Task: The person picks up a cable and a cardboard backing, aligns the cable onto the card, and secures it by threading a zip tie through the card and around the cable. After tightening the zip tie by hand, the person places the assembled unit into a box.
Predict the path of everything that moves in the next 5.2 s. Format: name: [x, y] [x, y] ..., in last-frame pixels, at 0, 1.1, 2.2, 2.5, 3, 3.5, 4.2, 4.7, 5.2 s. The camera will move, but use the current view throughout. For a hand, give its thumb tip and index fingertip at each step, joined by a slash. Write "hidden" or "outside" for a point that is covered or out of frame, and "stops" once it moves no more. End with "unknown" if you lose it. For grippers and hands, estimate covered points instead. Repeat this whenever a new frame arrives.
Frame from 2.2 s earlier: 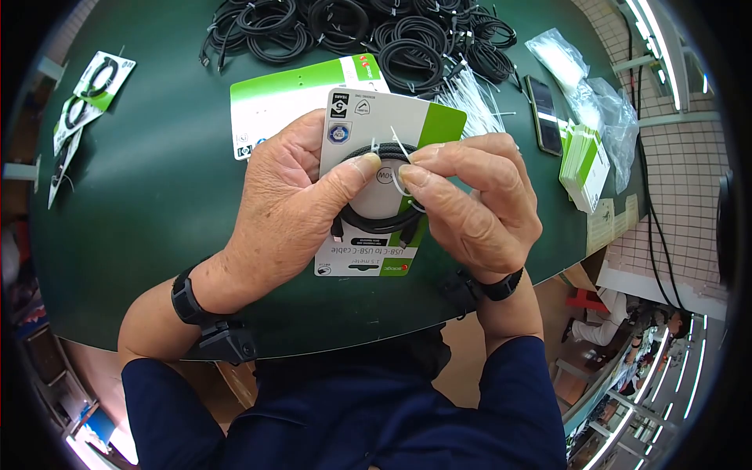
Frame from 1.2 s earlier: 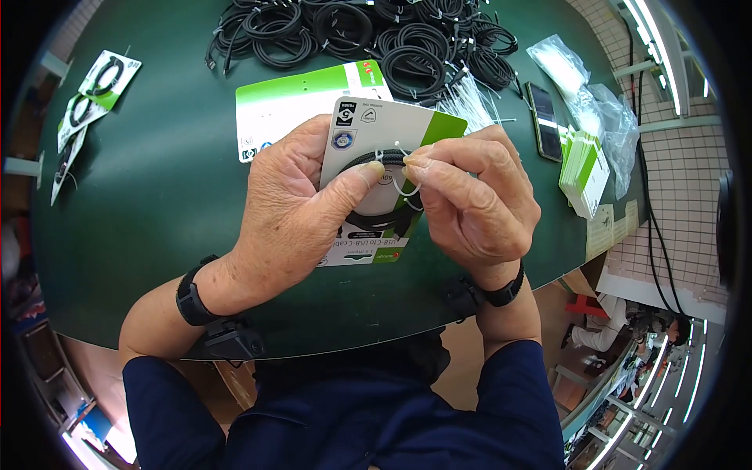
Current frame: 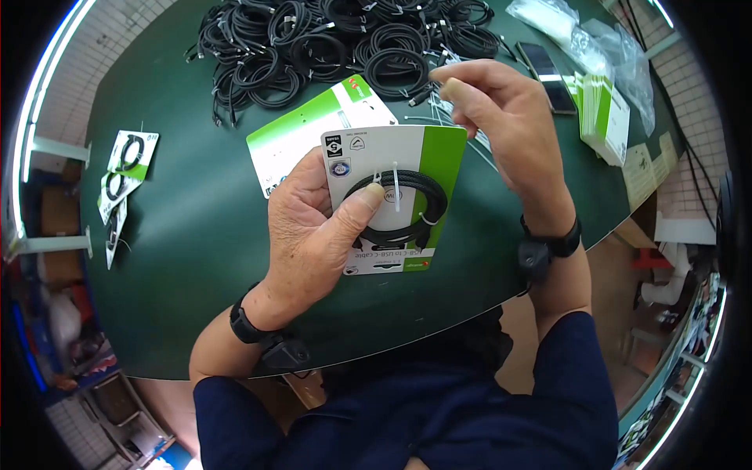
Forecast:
green and white backing card: [390, 200] [426, 225] [389, 216] [377, 219] [366, 180] [378, 151] [386, 141] [366, 171] [377, 179]
coiled black cable: [394, 208] [421, 261] [387, 224] [377, 215] [362, 165] [374, 138] [387, 126] [367, 160] [380, 170]
white zip tie: [396, 188] [437, 214] [392, 187] [373, 168] [341, 137] [365, 105] [381, 86] [354, 122] [371, 133]
left hand: [377, 188]/[374, 147] [413, 269]/[396, 180] [389, 196]/[377, 164] [374, 178]/[366, 149] [333, 141]/[333, 120] [399, 181]/[390, 165] [324, 150]/[287, 104] [355, 196]/[357, 169] [367, 202]/[367, 178]
right hand: [435, 102]/[430, 80] [390, 137]/[403, 138] [399, 146]/[382, 140] [389, 137]/[378, 120] [366, 153]/[359, 151] [397, 116]/[377, 122] [422, 103]/[388, 106] [415, 120]/[367, 139] [412, 105]/[369, 125]

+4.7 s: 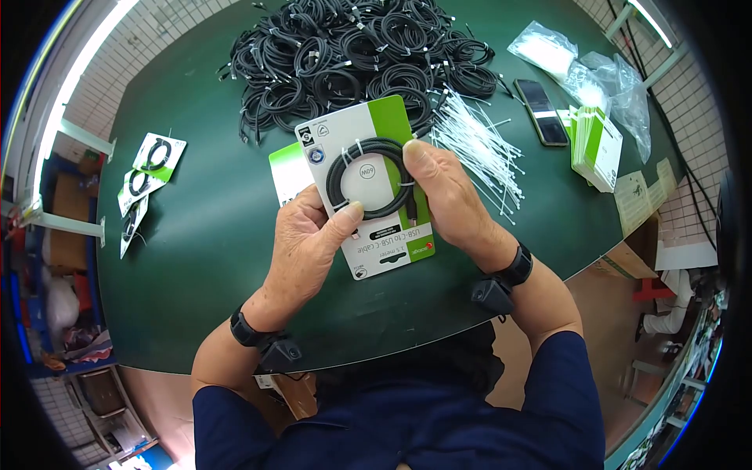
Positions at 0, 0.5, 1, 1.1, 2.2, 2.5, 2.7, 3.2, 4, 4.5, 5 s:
green and white backing card: [368, 188] [377, 197] [345, 187] [311, 193] [165, 166] stops
coiled black cable: [369, 179] [379, 189] [338, 173] [299, 179] [160, 168] stops
white zip tie: [360, 147] [373, 157] [326, 145] [288, 153] hidden hidden hidden hidden hidden hidden hidden
coiled black cable: [405, 100] [405, 100] [405, 100] [405, 100] [405, 100] [410, 110] [406, 109] [392, 92] [370, 152] [369, 133] [345, 133]
left hand: [357, 206]/[360, 186] [366, 213]/[369, 195] [331, 197]/[338, 187] [292, 197]/[302, 192] [367, 112]/[361, 91] [402, 107]/[394, 85] [399, 99]/[391, 82] [376, 75]/[376, 76] [340, 143]/[334, 103] [313, 125]/[354, 118] [285, 120]/[315, 98]
right hand: [405, 146]/[369, 161] [407, 136]/[372, 151] [414, 131]/[391, 146] [405, 139]/[390, 154] [385, 174]/[375, 186] [377, 187]/[372, 196] [377, 186]/[373, 196] [437, 114]/[430, 110] [395, 146]/[382, 137] [413, 134]/[400, 130] [412, 123]/[373, 106]

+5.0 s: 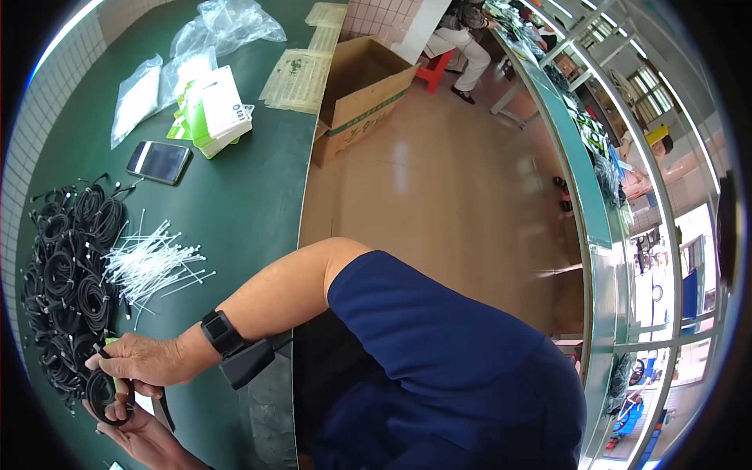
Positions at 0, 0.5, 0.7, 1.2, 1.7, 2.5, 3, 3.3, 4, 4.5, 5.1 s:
coiled black cable: [110, 396] [118, 403] [120, 402] [143, 401] [160, 397] [128, 393] [122, 404] [137, 401] [124, 390] [107, 360] [111, 352]
left hand: [101, 423]/[89, 392] [93, 414]/[83, 381] [117, 396]/[98, 376] [148, 405]/[139, 392] [161, 400]/[149, 386] [162, 390]/[121, 381] [154, 407]/[135, 407] [171, 420]/[160, 415] [157, 412]/[141, 406] [156, 391]/[110, 381] [143, 386]/[117, 378]
right hand: [102, 362]/[95, 366] [105, 377]/[113, 391] [118, 382]/[135, 392] [155, 406]/[171, 400] [156, 405]/[177, 390] [124, 391]/[138, 386] [126, 394]/[94, 377] [174, 404]/[159, 403] [158, 398]/[145, 397] [135, 372]/[124, 368] [128, 361]/[118, 357]

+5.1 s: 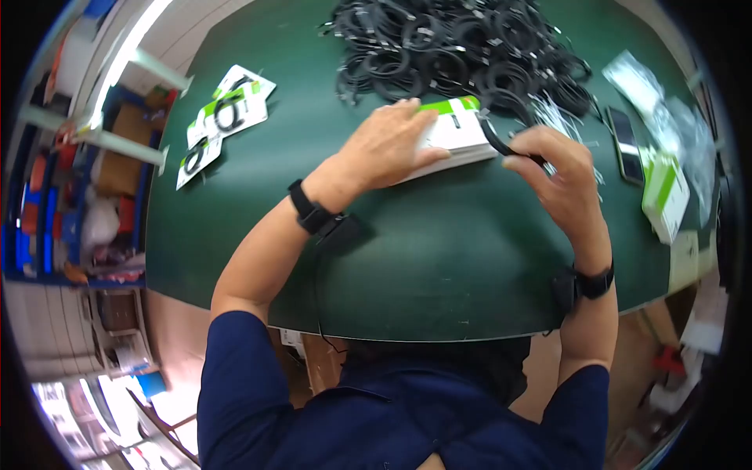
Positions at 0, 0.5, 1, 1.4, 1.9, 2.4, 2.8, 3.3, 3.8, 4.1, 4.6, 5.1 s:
coiled black cable: [512, 132] [537, 112] [484, 144] [474, 143] [456, 142] [453, 125] [475, 110] [473, 122] [455, 168] [453, 158] [439, 160] [439, 167]
green and white backing card: [437, 133] [456, 133] [464, 219] [471, 195] [419, 190] [418, 172] [432, 163] [426, 174] [449, 208] [455, 175] [435, 176] [436, 187]
left hand: [444, 157]/[435, 116] [434, 136]/[440, 123] [448, 227]/[453, 219] [453, 213]/[457, 200] [395, 171]/[436, 199] [390, 148]/[431, 178] [426, 142]/[463, 172] [420, 165]/[448, 173] [437, 220]/[459, 218] [447, 200]/[467, 191] [441, 171]/[447, 173] [437, 163]/[444, 165]
right hand: [513, 159]/[521, 149] [531, 143]/[535, 132] [490, 192]/[499, 174] [469, 181]/[477, 167] [453, 185]/[460, 176] [447, 167]/[454, 158] [468, 150]/[479, 140] [466, 169]/[475, 157] [474, 212]/[478, 200] [464, 206]/[473, 194] [442, 210]/[449, 193] [452, 212]/[445, 191]

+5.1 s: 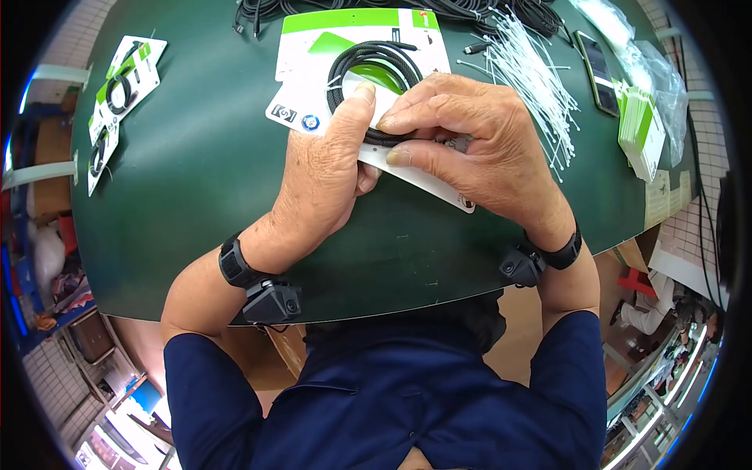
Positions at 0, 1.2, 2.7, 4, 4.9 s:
coiled black cable: [376, 93] [345, 65] [513, 270] [538, 313] [413, 132]
green and white backing card: [374, 122] [367, 86] [441, 243] [440, 289] [381, 111]
white zip tie: hidden hidden [489, 52] [480, 185] [378, 206]
left hand: [372, 87]/[382, 89] [346, 77]/[335, 62] [403, 236]/[432, 204] [390, 269]/[439, 257] [399, 145]/[375, 99]
right hand: [402, 156]/[389, 128] [493, 70]/[501, 65] [493, 53]/[484, 45] [460, 215]/[463, 198] [572, 72]/[594, 47]

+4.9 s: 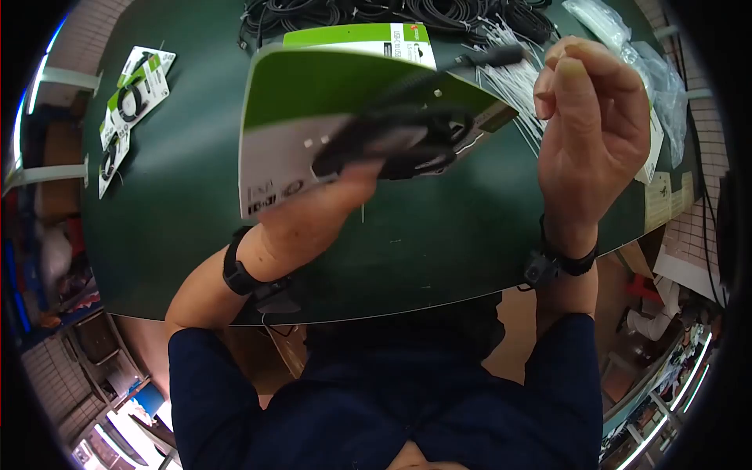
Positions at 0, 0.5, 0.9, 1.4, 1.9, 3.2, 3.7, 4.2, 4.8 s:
coiled black cable: [394, 141] [389, 25] [399, 26] [402, 26] [405, 26] [408, 23] [413, 27] [430, 43] [435, 43]
green and white backing card: [364, 123] [411, 36] [413, 32] [403, 32] [404, 34] [409, 30] [412, 33] [425, 50] [430, 42]
white zip tie: [363, 209] [401, 130] [402, 139] [401, 145] [414, 142] [426, 163] [450, 140] [463, 56] [446, 108]
left hand: [382, 153]/[358, 113] [396, 32]/[366, 13] [397, 40]/[369, 16] [396, 55]/[375, 29] [390, 57]/[369, 23] [392, 41]/[362, 9] [394, 48]/[361, 14] [413, 67]/[398, 28] [413, 59]/[399, 27]
right hand: [539, 74]/[561, 47] [429, 121]/[416, 105] [416, 138]/[407, 130] [406, 123]/[398, 122] [410, 108]/[412, 101] [407, 141]/[431, 133] [415, 122]/[446, 110] [458, 70]/[459, 54] [441, 128]/[433, 116]

